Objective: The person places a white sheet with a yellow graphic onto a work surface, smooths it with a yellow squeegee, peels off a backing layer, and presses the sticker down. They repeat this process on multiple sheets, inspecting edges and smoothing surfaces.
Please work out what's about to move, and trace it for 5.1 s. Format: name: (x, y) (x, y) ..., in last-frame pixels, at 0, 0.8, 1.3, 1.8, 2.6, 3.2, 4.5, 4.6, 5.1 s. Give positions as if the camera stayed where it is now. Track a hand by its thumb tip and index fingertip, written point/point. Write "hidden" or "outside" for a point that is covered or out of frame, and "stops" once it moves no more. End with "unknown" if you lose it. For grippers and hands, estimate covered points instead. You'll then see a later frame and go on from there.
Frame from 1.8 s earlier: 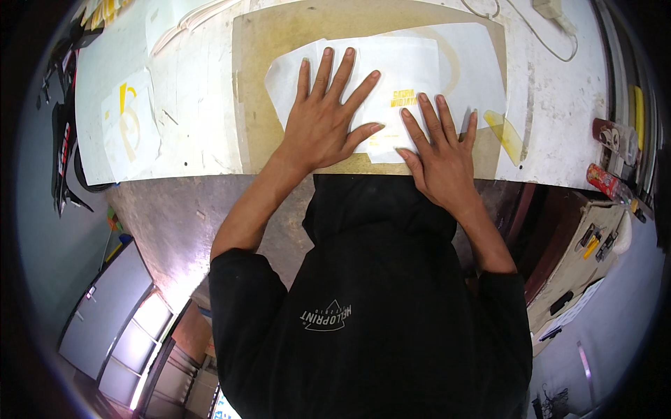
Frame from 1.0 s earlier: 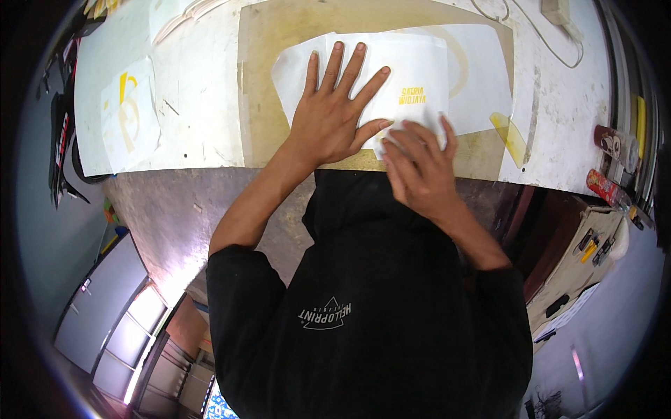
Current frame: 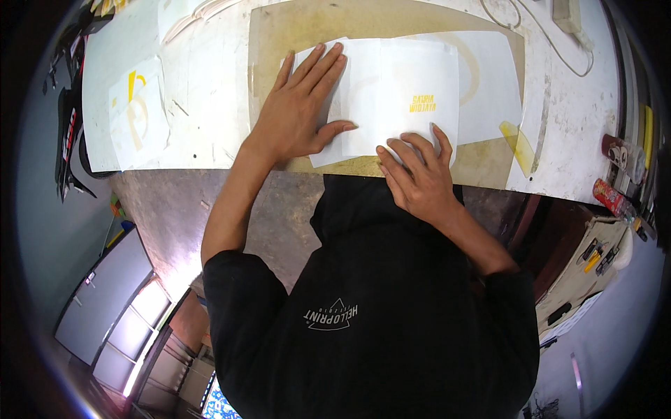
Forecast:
left hand: (351, 124)/(343, 58) (335, 103)/(337, 56) (428, 173)/(417, 127) (448, 188)/(426, 133) (440, 187)/(422, 137) (352, 142)/(332, 119) (345, 145)/(335, 120) stops
right hand: (384, 169)/(382, 152) (384, 169)/(382, 151) (442, 174)/(444, 163) (529, 154)/(541, 159) (447, 153)/(457, 143) (413, 149)/(418, 137) (403, 155)/(412, 141) stops

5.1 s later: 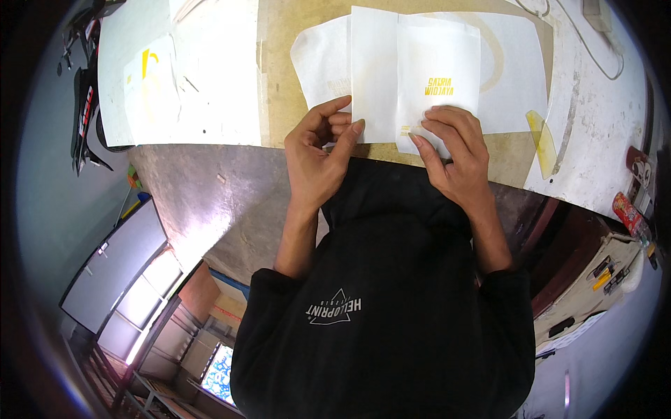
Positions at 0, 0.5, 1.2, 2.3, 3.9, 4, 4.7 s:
left hand: (359, 124)/(349, 101) (338, 105)/(336, 84) unknown
right hand: (417, 139)/(426, 127) (407, 140)/(421, 113) unknown

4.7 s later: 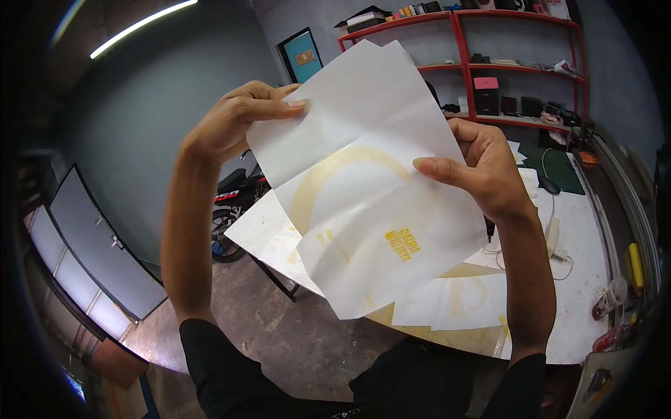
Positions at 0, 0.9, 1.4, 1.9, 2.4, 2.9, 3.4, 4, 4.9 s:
white sticker sheet with yellow logo and lettering: (365, 180) (392, 239) (408, 288) (416, 283) (408, 291) (410, 283) (408, 265) (365, 263) (388, 258)
left hand: (297, 106)/(296, 134) (362, 182)/(359, 181) (407, 263)/(415, 261) (404, 311)/(388, 290) (405, 311)/(396, 289) (416, 315)/(400, 286) (405, 293)/(385, 276) (367, 281)/(375, 272) (349, 258)/(363, 251)
right hand: (418, 163)/(414, 138) (424, 233)/(424, 216) (423, 300)/(434, 302) (450, 279)/(460, 266) (437, 313)/(432, 299) (445, 293)/(448, 288) (431, 275)/(437, 267) (391, 256)/(394, 243) (426, 243)/(426, 247)

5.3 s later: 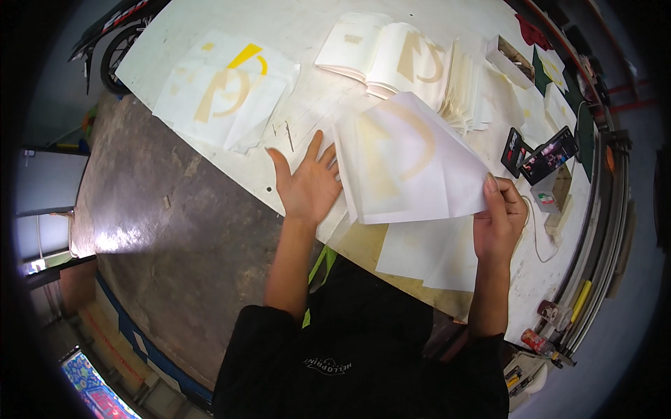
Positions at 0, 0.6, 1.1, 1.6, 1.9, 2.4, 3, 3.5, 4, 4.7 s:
white sticker sheet with yellow logo and lettering: (409, 162) (409, 104) (397, 53) (404, 53) (403, 55) hidden hidden hidden hidden hidden
white sticker sheet with large yellow logo: (435, 251) (435, 251) (435, 251) (435, 251) (435, 251) (435, 251) (435, 251) (501, 266) (501, 268) (523, 214)
left hand: (264, 151)/(329, 133) (256, 131)/(312, 92) (341, 51)/(303, 38) (395, 78)/(374, 40) (387, 65)/(372, 49) (365, 45)/(356, 23) (431, 163)/(435, 141) outside/(420, 418) (431, 414)/(427, 405) (517, 189)/(507, 185)
right hand: (488, 184)/(481, 184) (520, 131)/(510, 129) (438, 81)/(443, 93) (439, 92)/(446, 85) (429, 96)/(427, 89) (433, 104)/(436, 97) (488, 267)/(497, 262) (484, 272)/(496, 277) (499, 266)/(499, 266) (553, 254)/(557, 238)

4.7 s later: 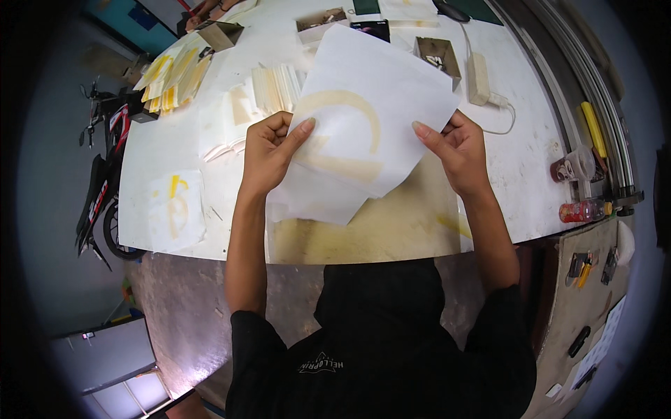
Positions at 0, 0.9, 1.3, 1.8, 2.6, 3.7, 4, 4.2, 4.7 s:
white sticker sheet with large yellow logo: (362, 126) (370, 134) (311, 105) (155, 200) (172, 271) (181, 258) (180, 226) (175, 226) (174, 225)
left hand: (311, 123)/(311, 127) (322, 186)/(309, 106) (223, 208)/(186, 134) unknown
right hand: (418, 124)/(417, 106) (496, 140)/(496, 68) (436, 140)/(448, 9) unknown

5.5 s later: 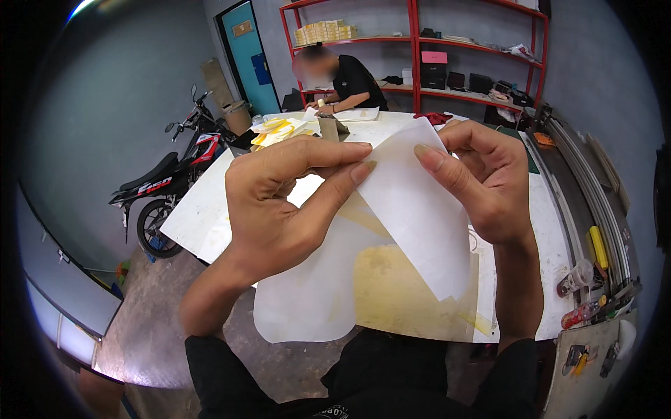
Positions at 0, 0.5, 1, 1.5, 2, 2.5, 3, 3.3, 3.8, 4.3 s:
white sticker sheet with large yellow logo: (377, 215) (369, 217) (360, 212) (379, 224) (392, 220) (392, 221) (394, 223) (392, 226) (379, 216) (375, 221)
left hand: (358, 176)/(362, 150) (344, 179)/(352, 155) (326, 184)/(329, 157) (337, 194)/(343, 169) (358, 198)/(371, 175) (365, 202)/(376, 176) (367, 203)/(376, 178) (369, 203)/(379, 181) (357, 189)/(358, 167) (352, 191)/(352, 170)
right hand: (422, 162)/(414, 153) (420, 172)/(414, 169) (418, 195)/(415, 186) (414, 197)/(420, 185) (420, 192)/(418, 183) (431, 175)/(423, 169) (434, 166)/(425, 164) (433, 168)/(425, 165) (425, 205)/(423, 203) (428, 211)/(434, 218)

